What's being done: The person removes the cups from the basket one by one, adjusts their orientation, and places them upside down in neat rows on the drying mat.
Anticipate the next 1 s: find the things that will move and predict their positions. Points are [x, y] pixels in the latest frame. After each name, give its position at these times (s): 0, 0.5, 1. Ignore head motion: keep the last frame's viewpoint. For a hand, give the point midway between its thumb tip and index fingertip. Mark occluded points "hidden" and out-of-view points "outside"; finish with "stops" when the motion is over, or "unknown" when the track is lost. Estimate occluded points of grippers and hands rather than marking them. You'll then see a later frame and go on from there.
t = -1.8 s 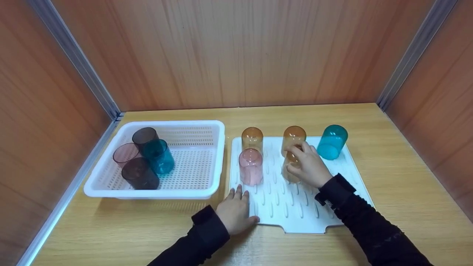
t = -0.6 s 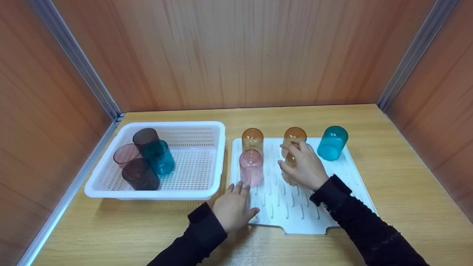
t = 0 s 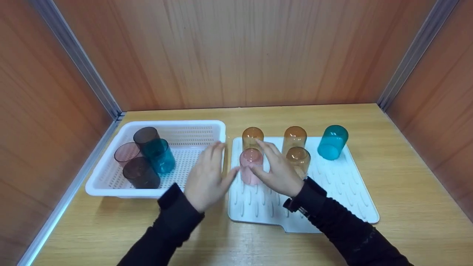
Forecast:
left hand: [229, 156] [201, 131] [182, 134]
right hand: [250, 152] [225, 151] [215, 154]

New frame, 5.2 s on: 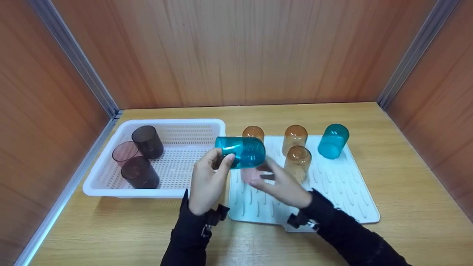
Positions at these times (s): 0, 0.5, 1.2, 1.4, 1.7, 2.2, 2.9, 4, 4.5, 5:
teal translucent cup: [240, 152] [273, 163] [288, 161] [299, 155] [333, 140] [348, 143] [336, 159] [337, 165] [341, 164] [341, 164]
left hand: [231, 155] [258, 165] [269, 168] [269, 170] [271, 170] [267, 190] [257, 214] unknown
right hand: [248, 165] [276, 154] [291, 152] [302, 146] [333, 132] [346, 133] [331, 146] [327, 153] [329, 139] [293, 140]

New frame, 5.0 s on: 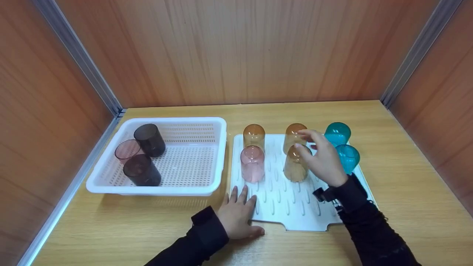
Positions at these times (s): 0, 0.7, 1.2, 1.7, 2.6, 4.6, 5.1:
dark smoky cup: [142, 171] [142, 171] [142, 171] [142, 171] [145, 173] [228, 154] [228, 155]
left hand: [257, 212] [231, 170] [183, 154] [152, 159] [147, 168] [218, 157] [217, 160]
right hand: [293, 139] [247, 148] [223, 155] [206, 159] [210, 160] unknown

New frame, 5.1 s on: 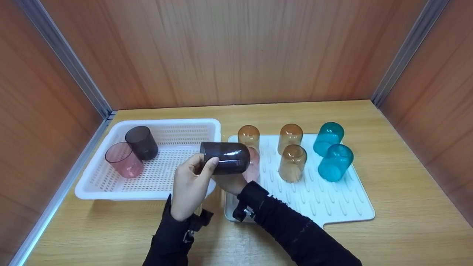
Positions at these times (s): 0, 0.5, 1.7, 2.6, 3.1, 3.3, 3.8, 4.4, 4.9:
dark smoky cup: [225, 158] [223, 157] [254, 163] [275, 158] [259, 176] [252, 182] [246, 189] stops
left hand: [212, 162] [210, 162] [239, 171] [249, 191] [237, 215] [234, 217] [234, 218] [235, 218] [235, 213]

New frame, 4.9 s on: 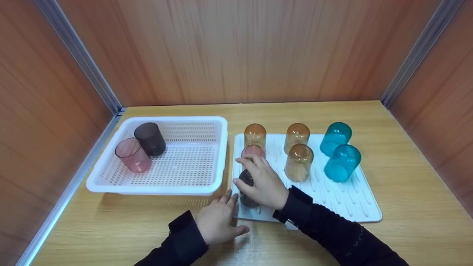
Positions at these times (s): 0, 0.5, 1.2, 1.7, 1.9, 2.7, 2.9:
left hand: [240, 211] [225, 186] [190, 156] [166, 148] [158, 145] [143, 151] [146, 150]
right hand: [232, 170] [226, 147] [208, 146] [213, 156] stops

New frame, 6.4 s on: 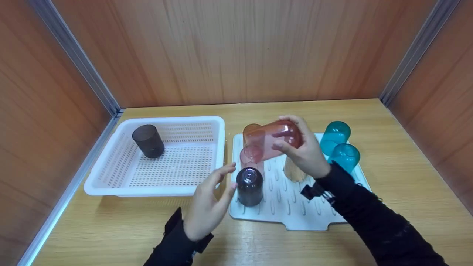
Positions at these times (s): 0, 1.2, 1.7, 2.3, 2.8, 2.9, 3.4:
pink translucent cup: hidden [296, 172] [300, 186] stops

